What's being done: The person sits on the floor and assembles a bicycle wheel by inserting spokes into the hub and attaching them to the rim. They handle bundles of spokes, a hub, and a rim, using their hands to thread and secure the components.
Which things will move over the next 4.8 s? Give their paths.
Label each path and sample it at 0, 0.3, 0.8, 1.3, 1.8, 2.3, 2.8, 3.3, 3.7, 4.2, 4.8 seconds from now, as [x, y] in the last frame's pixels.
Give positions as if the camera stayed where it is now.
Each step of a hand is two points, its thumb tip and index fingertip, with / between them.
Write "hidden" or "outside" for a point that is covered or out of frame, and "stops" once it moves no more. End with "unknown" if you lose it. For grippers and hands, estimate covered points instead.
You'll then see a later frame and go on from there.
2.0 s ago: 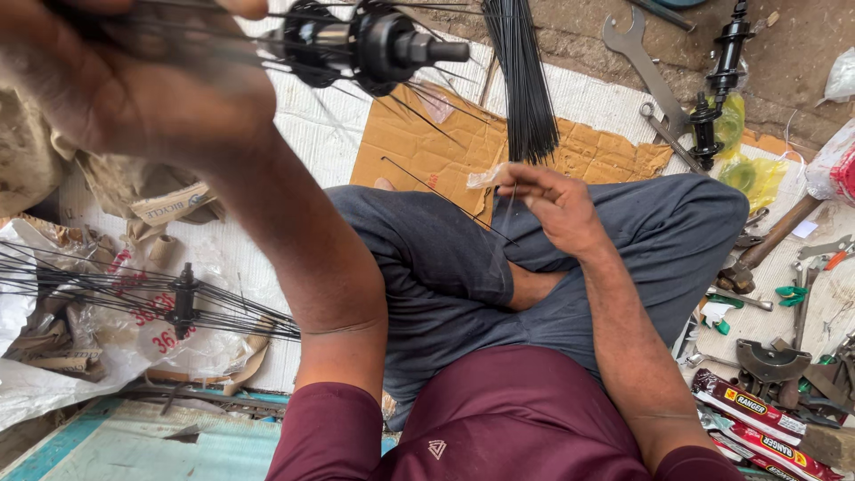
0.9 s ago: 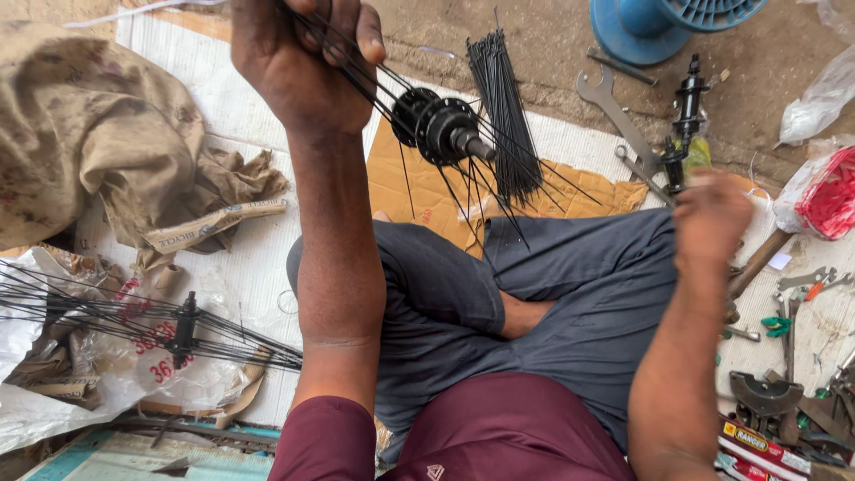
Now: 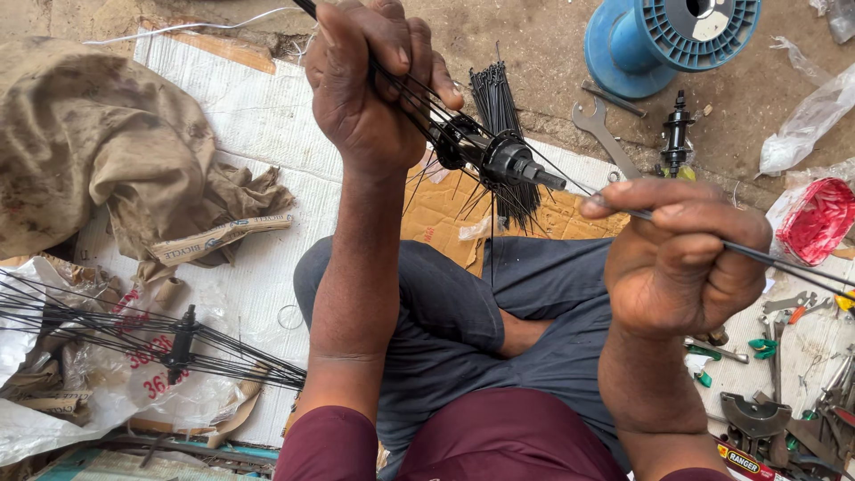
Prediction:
black rear hub threaded with spokes: [486, 151] [483, 149] [484, 150] [490, 143] [491, 150] [458, 150] [462, 145] [462, 156] [486, 168] [492, 198] [494, 198]
pair of thin black spokes: [695, 232] [682, 240] [676, 246] [609, 209] hidden hidden hidden hidden hidden hidden hidden
pair of thin black spokes: hidden hidden hidden hidden hidden hidden [517, 110] [539, 132] [627, 210] [706, 322] [610, 321]
left hand: [311, 31]/[393, 70] [305, 27]/[386, 66] [312, 29]/[393, 67] [314, 26]/[395, 65] [310, 27]/[393, 64] outside/[356, 52] outside/[364, 30] outside/[392, 39] [364, 2]/[412, 40] [387, 18]/[440, 67] [381, 26]/[436, 73]
right hand: [701, 249]/[671, 211] [680, 253]/[658, 214] [678, 260]/[651, 224] [623, 247]/[644, 183] [592, 231]/[634, 152] [540, 145]/[551, 131] [520, 142]/[526, 154] [547, 163]/[554, 171] [628, 191]/[638, 186] [707, 333]/[689, 286] [561, 245]/[570, 225]

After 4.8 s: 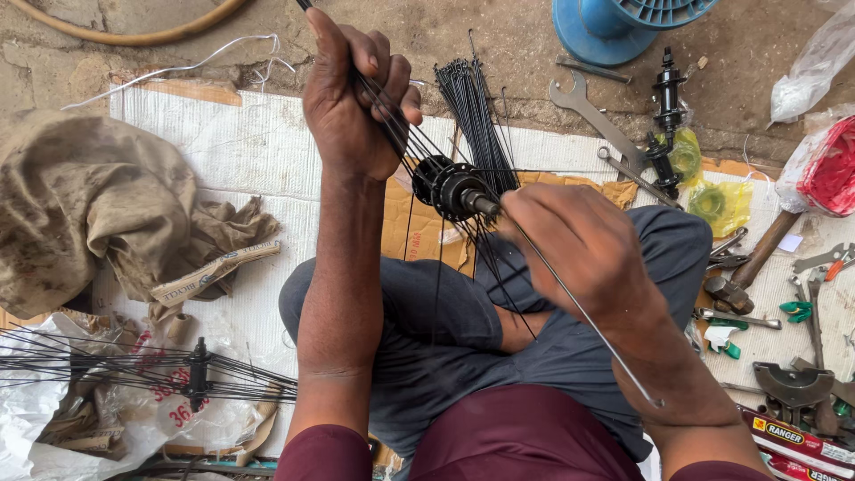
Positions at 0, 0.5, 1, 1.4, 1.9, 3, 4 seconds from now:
black rear hub threaded with spokes: [449, 187] [454, 180] [457, 186] [455, 183] [467, 225] [642, 452] [594, 351]
pair of thin black spokes: [572, 297] [585, 244] [620, 261] [525, 218] hidden hidden hidden
left hand: [301, 35]/[366, 71] [298, 31]/[368, 74] [305, 40]/[375, 85] [311, 40]/[379, 83] [329, 81]/[402, 135] outside/[669, 416] outside/[581, 440]
right hand: [516, 226]/[519, 204] [574, 229]/[574, 221] [589, 246]/[595, 230] [584, 349]/[631, 274] [526, 213]/[532, 186] [738, 264]/[682, 266] [557, 287]/[569, 272]

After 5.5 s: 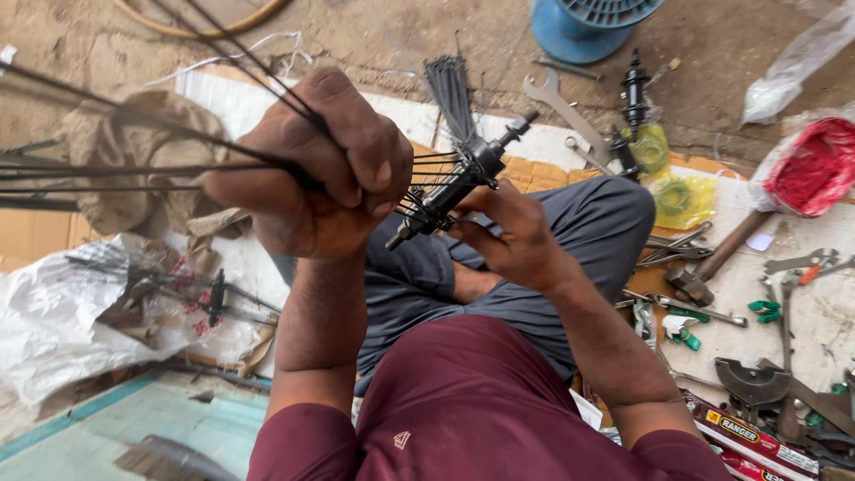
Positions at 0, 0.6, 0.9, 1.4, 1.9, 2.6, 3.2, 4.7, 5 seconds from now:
black rear hub threaded with spokes: [457, 186] [452, 178] [440, 166] [473, 165] [471, 131] [549, 127] [583, 110] [524, 131] [520, 120]
left hand: [201, 195]/[341, 205] [273, 159]/[376, 169] [351, 142]/[421, 138] [414, 93]/[456, 107] [722, 79]/outside [507, 146]/[490, 104] [486, 118]/[469, 108] [499, 180]/[494, 172] [471, 160]/[469, 159]
right hand: [445, 231]/[449, 210] [480, 230]/[478, 215] [496, 203]/[498, 192] [476, 171]/[473, 157] [520, 99]/[503, 61] [781, 98]/[726, 51] [791, 77]/[745, 30] [717, 46]/[641, 29] [659, 44]/[603, 28]

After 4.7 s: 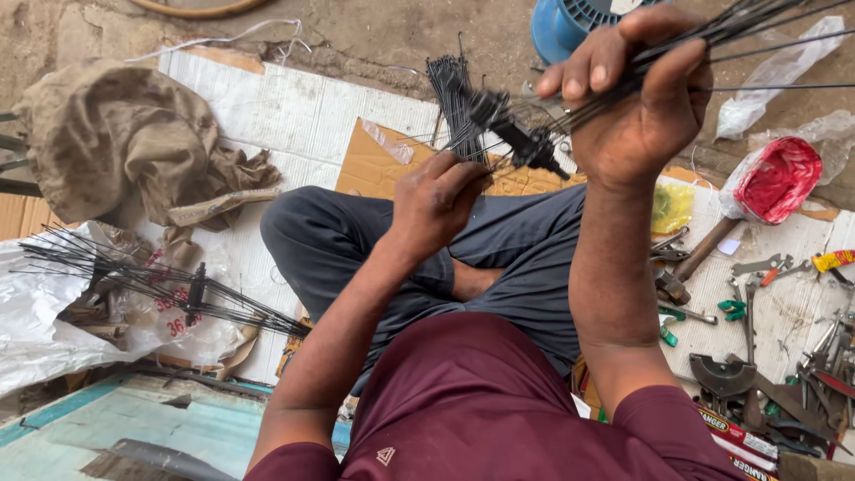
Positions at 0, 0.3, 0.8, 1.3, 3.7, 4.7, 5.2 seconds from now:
black rear hub threaded with spokes: [514, 135] [513, 123] [486, 151] [413, 136] [180, 299] [205, 307] [216, 277]
left hand: [487, 183]/[482, 175] [461, 162]/[459, 160] [483, 136]/[489, 96] [369, 93]/[388, 77] [29, 297]/[20, 315] [140, 291]/[78, 335] [152, 216]/[137, 221]
right hand: [698, 63]/[629, 43] [647, 58]/[594, 40] [542, 47]/[515, 44] [414, 149]/[443, 73] [310, 335]/[300, 332] [311, 340]/[296, 322] [580, 165]/[576, 164]

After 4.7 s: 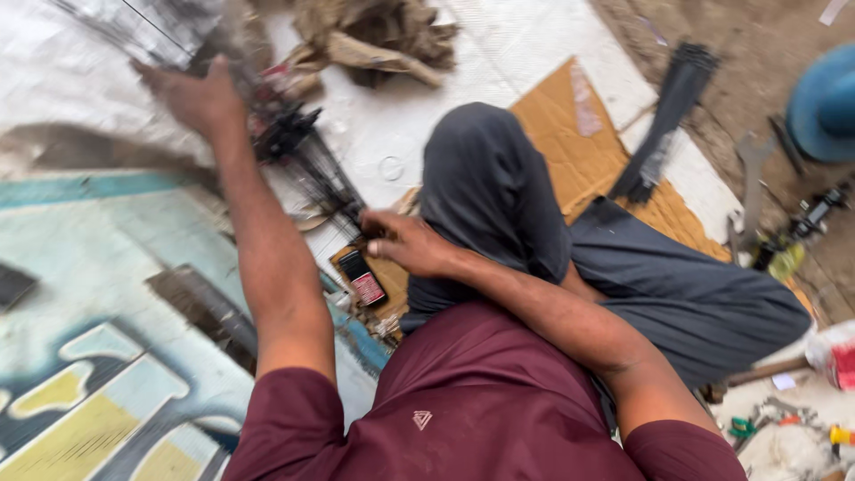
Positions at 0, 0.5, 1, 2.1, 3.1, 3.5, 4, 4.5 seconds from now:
black rear hub threaded with spokes: [285, 134] [318, 118] [359, 145] stops
small black bicycle hub: [832, 328] [832, 328] [799, 263] outside outside outside outside outside
handful of black spokes: hidden hidden hidden hidden [752, 155] [822, 169] outside [780, 275]
left hand: [221, 62]/[134, 66] [303, 3]/outside [604, 98]/[582, 95] [828, 76]/[811, 94] [815, 69]/[785, 62] [824, 57]/[816, 61] [820, 71]/[814, 77] [826, 168]/[833, 145]
right hand: [378, 250]/[370, 219] [740, 281]/[735, 277] [741, 255]/[765, 253] [814, 180]/[803, 181] [749, 147]/[737, 167] [828, 156]/[816, 153] [813, 170]/[797, 174] [707, 283]/[696, 275]

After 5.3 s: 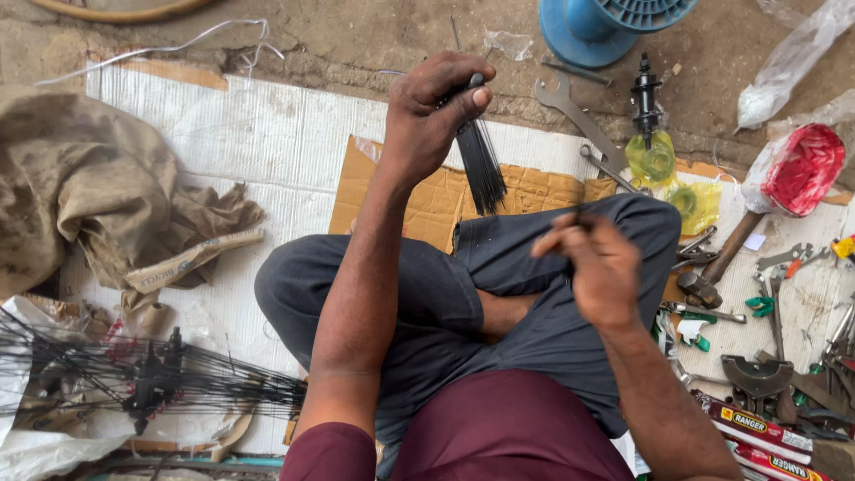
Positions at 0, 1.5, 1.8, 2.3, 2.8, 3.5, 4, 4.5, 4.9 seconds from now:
small black bicycle hub: [462, 98] [477, 95] [474, 90] [478, 89] [475, 84] [480, 83] [475, 79] [477, 78] [466, 70]
handful of black spokes: [580, 216] [646, 136] [635, 123] [643, 120] [614, 105] [622, 89] [642, 90] [636, 83] [616, 62]
left hand: [490, 91]/[491, 73] [502, 92]/[497, 67] [501, 92]/[496, 66] [503, 94]/[500, 68] [499, 84]/[502, 58] [502, 87]/[507, 62] [492, 76]/[502, 50] [493, 77]/[501, 52] [478, 67]/[495, 44]
right hand: [571, 227]/[557, 221] [592, 112]/[589, 98] [587, 104]/[589, 101] [579, 107]/[573, 95] [547, 89]/[540, 89] [546, 78]/[535, 75] [571, 78]/[556, 77] [552, 73]/[539, 70] [538, 63]/[531, 64]

